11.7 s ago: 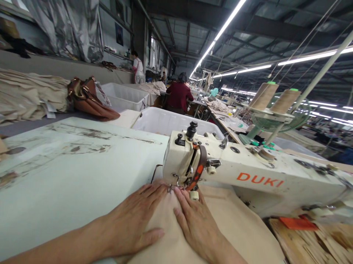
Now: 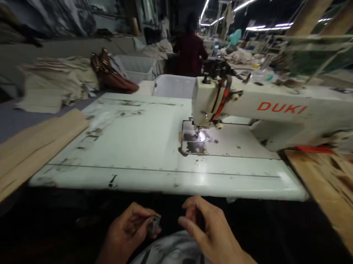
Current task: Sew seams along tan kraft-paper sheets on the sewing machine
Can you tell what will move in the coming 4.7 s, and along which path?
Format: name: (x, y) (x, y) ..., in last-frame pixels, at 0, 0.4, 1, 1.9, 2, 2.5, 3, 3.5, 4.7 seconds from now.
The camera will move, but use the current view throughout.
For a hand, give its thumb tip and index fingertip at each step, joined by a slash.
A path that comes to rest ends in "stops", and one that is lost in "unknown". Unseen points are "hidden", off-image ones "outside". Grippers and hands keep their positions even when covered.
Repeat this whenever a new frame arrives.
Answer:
metal bobbin case: (154, 224) (169, 229) (178, 218) (178, 217) (177, 217) (191, 220) (201, 226) (193, 219) (194, 228)
round metal bobbin: hidden hidden hidden (202, 211) (211, 205) (196, 225) (196, 228) (189, 220) (189, 230)
strand of tan thread: hidden hidden hidden hidden (194, 213) (203, 219) (210, 223) (220, 224) hidden
left hand: (146, 223)/(148, 226) (160, 237)/(166, 222) (174, 223)/(178, 211) (176, 217)/(183, 206) (172, 220)/(179, 205) (194, 230)/(197, 212) (200, 223)/(202, 220) (192, 216)/(192, 212) (191, 226)/(191, 223)
right hand: (186, 220)/(187, 213) (172, 239)/(173, 227) (176, 229)/(176, 215) (212, 210)/(197, 214) (226, 202)/(212, 208) (193, 235)/(193, 225) (220, 225)/(221, 236) (247, 230)/(250, 241) (255, 216)/(251, 221)

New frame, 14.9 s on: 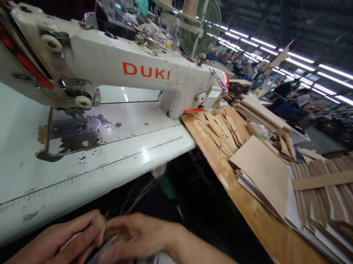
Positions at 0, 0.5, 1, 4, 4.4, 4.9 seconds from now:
round metal bobbin: hidden hidden (79, 171) hidden (50, 162) (49, 161)

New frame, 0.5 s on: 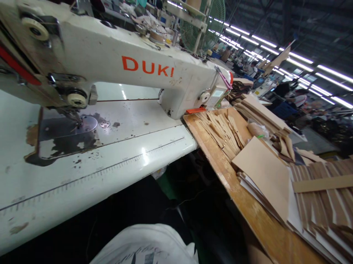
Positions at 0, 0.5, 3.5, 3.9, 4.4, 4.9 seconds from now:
metal bobbin case: hidden hidden hidden hidden (25, 172) (50, 169)
round metal bobbin: hidden (73, 176) hidden (39, 167) (37, 167) (54, 157)

